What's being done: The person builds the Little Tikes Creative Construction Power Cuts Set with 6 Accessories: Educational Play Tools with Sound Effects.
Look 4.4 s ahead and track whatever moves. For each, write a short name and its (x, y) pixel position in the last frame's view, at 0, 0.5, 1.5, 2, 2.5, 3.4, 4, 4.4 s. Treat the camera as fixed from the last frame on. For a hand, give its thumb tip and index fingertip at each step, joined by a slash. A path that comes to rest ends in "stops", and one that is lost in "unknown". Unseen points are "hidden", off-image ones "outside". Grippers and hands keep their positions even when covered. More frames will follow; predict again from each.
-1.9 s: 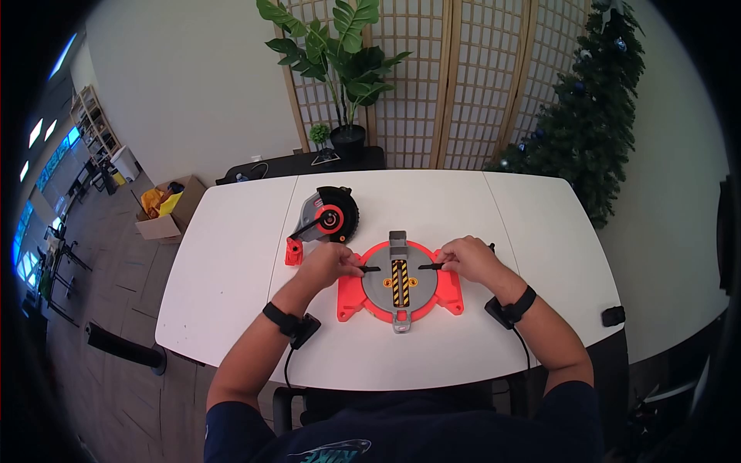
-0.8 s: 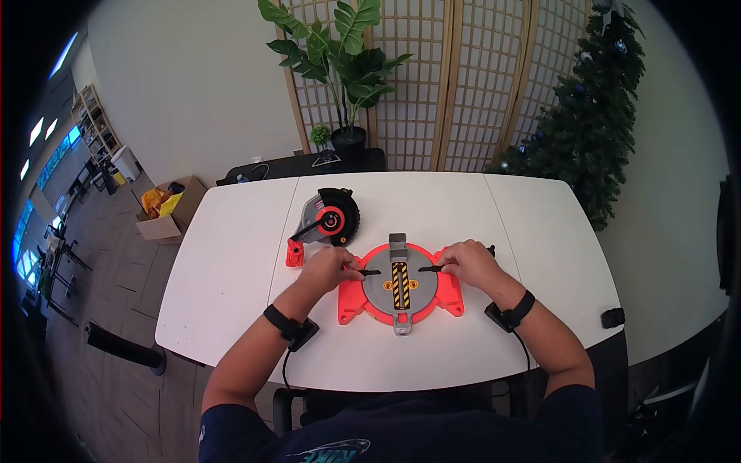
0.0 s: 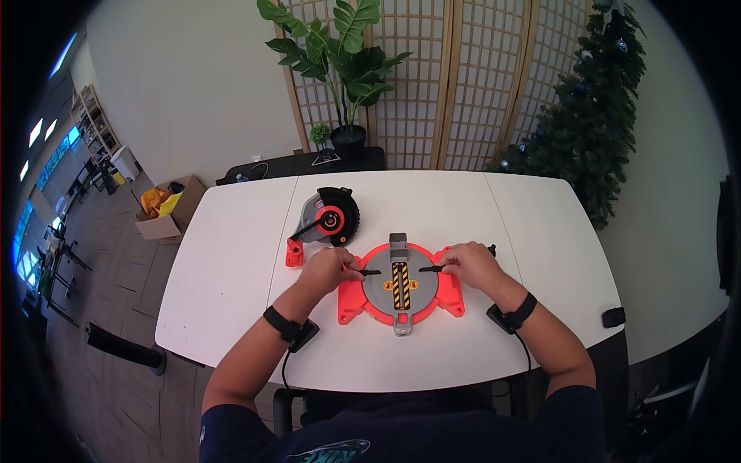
toy miter saw head with black blade guard: (328, 219) (328, 219) (328, 220) (330, 220) (338, 208) (392, 256) (399, 256) (412, 242)
left hand: (359, 275)/(354, 269) (361, 279)/(354, 266) (317, 202)/(308, 196) (321, 202)/(310, 206) (324, 192)/(323, 188) (379, 242)/(388, 224) (358, 224)/(355, 209) (368, 253)/(356, 239)
right hand: (446, 267)/(441, 261) (447, 266)/(442, 263) (449, 262)/(445, 258) (447, 264)/(443, 258) (445, 260)/(442, 253) (423, 290)/(431, 255) (429, 295)/(444, 260) (447, 253)/(464, 249)

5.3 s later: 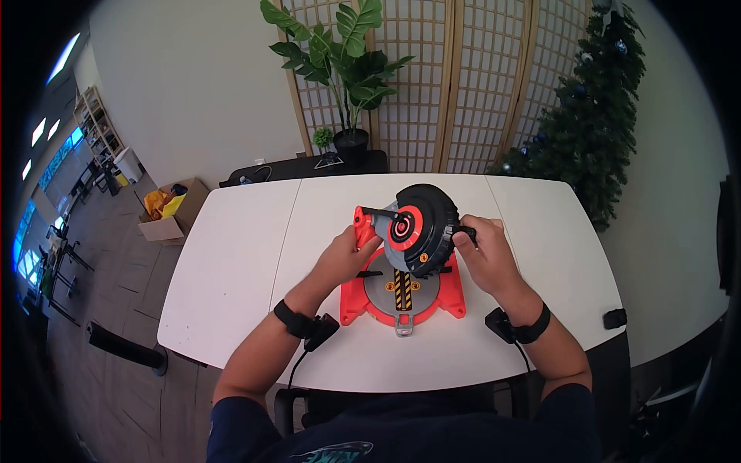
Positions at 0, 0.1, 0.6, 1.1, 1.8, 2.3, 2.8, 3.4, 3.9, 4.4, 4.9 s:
left hand: (379, 236)/(362, 237) (379, 236)/(363, 239) (384, 240)/(370, 243) (393, 244)/(386, 229) (399, 253)/(398, 231) (396, 254)/(390, 234) (394, 251)/(382, 233) (392, 250)/(395, 215) stops
right hand: (447, 233)/(463, 240) (445, 232)/(463, 240) (440, 231)/(463, 240) (444, 214)/(477, 230) (420, 219)/(459, 221) (402, 238)/(440, 230) (406, 237)/(441, 223) (410, 230)/(446, 217) (410, 226)/(440, 214) (402, 243)/(442, 223) (403, 244)/(443, 227)

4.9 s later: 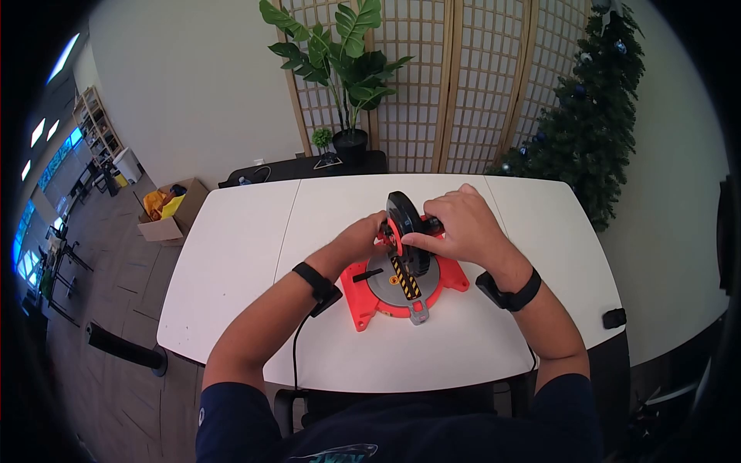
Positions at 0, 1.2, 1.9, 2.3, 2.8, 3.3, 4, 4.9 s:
toy miter saw head with black blade guard: (408, 230) (410, 248) (412, 262) (412, 262) (411, 251) (411, 232) stops
left hand: (387, 247)/(395, 220) (382, 253)/(393, 225) (377, 244)/(395, 218) (375, 250)/(369, 214) (382, 316)/(365, 257) (377, 308)/(372, 251) (365, 297)/(366, 242) (365, 294)/(367, 245)
right hand: (402, 244)/(442, 227) (412, 289)/(441, 254) (425, 323)/(447, 283) (429, 315)/(445, 280) (450, 270)/(445, 256) (448, 229)/(447, 215) (436, 218)/(438, 206) (493, 256)/(499, 237)

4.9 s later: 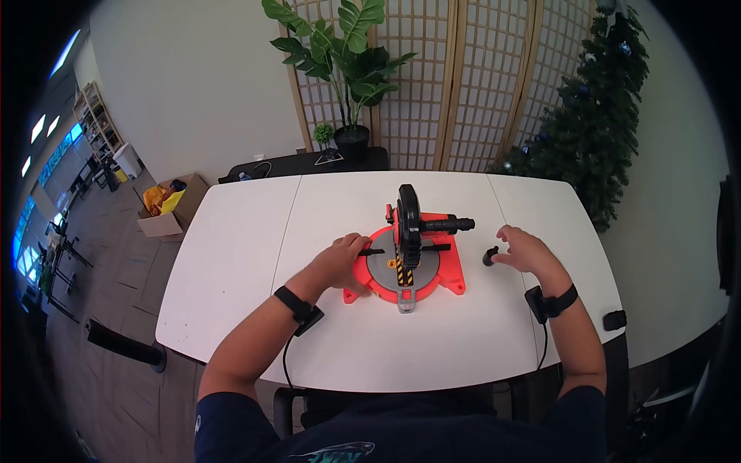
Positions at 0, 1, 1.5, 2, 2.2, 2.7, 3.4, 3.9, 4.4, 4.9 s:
toy miter saw head with black blade guard: (411, 226) (411, 226) (411, 226) (411, 226) (411, 226) (411, 223) (407, 209) (407, 208) stops
black screw knob: (490, 256) (485, 261) (447, 291) (417, 327) (414, 325) (413, 324) (417, 318) stops
right hand: (495, 255)/(502, 236) (483, 270)/(488, 252) (445, 301)/(449, 285) (417, 323)/(415, 327) (413, 319)/(410, 324) (407, 321)/(407, 323) (412, 310)/(409, 304) (410, 309)/(408, 305) (410, 305)/(408, 303) (411, 301)/(408, 299)

